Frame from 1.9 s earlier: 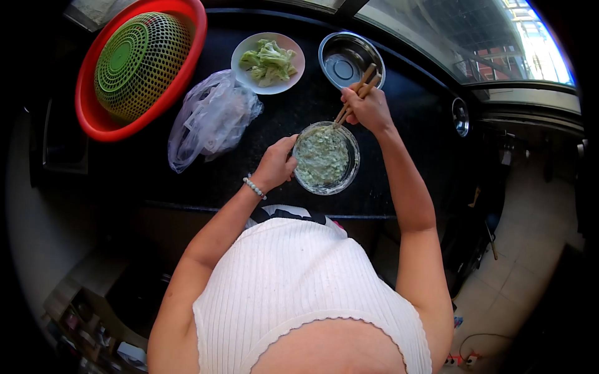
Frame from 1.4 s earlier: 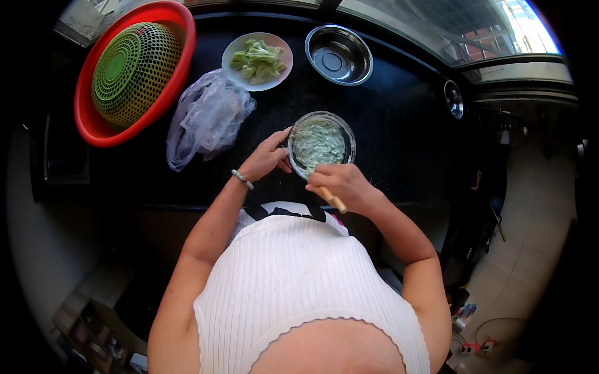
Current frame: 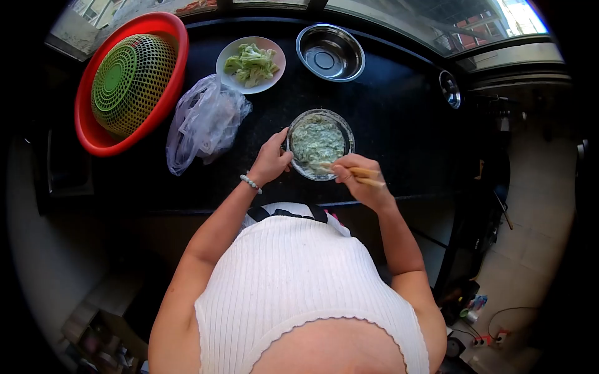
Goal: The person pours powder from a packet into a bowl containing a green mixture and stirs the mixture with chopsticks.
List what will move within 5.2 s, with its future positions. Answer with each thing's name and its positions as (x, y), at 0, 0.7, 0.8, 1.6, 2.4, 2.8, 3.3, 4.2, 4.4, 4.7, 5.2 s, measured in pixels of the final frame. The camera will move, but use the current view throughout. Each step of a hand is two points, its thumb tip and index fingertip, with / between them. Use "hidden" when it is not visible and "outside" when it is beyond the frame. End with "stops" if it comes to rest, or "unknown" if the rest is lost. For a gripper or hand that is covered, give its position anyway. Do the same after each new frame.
pair of wooden chopsticks: (348, 173) (359, 148) (344, 149) (348, 147) (352, 139) (352, 151) (344, 155) (347, 157) (339, 172) (344, 193) (330, 199)
right hand: (336, 167)/(334, 168) (343, 140)/(343, 145) (329, 140)/(330, 143) (335, 138)/(333, 139) (339, 130)/(335, 134) (337, 146)/(337, 150) (328, 147)/(327, 151) (331, 155)/(333, 158) (327, 162)/(330, 163) (332, 183)/(334, 181) (325, 193)/(324, 191)

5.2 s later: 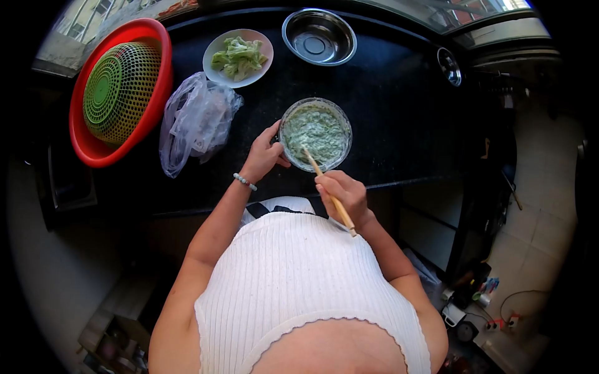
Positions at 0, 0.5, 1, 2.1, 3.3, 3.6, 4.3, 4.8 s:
pair of wooden chopsticks: (328, 189) (319, 199) (344, 194) (382, 132) (338, 135) (345, 130) (344, 144) (343, 145)
right hand: (321, 183)/(320, 181) (313, 198)/(313, 193) (341, 190)/(339, 188) (386, 115)/(377, 124) (320, 129)/(323, 131) (333, 122)/(333, 124) (330, 134)/(331, 137) (328, 132)/(325, 135)

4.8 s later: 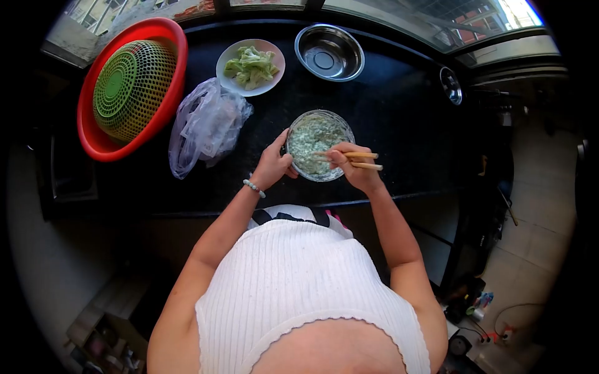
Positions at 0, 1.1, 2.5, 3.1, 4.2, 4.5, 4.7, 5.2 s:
pair of wooden chopsticks: (348, 158) (368, 143) (364, 145) (363, 150) (381, 152) (363, 161) (381, 141) (353, 173)
left hand: (290, 157)/(291, 128) (290, 158)/(292, 128) (290, 157)/(291, 127) (290, 156)/(292, 126) (290, 158)/(290, 127) (290, 160)/(292, 129) (290, 159)/(292, 130) (299, 158)/(302, 135)
right hand: (335, 145)/(331, 148) (361, 133)/(356, 138) (351, 137)/(350, 141) (353, 141)/(352, 143) (380, 140)/(373, 145) (356, 149)/(351, 153) (381, 126)/(373, 133) (347, 172)/(346, 167)

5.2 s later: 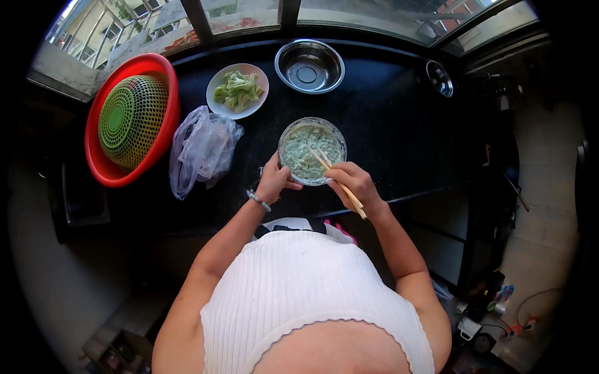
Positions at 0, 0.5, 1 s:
glass bowl of green mixture: (313, 151) (340, 127) (354, 114)
pair of wooden chopsticks: (337, 180) (409, 165) (395, 136)
left hand: (289, 171)/(291, 150) (321, 143)/(324, 128) (332, 138)/(328, 114)
right hand: (331, 180)/(330, 175) (407, 168)/(405, 166) (391, 134)/(392, 134)

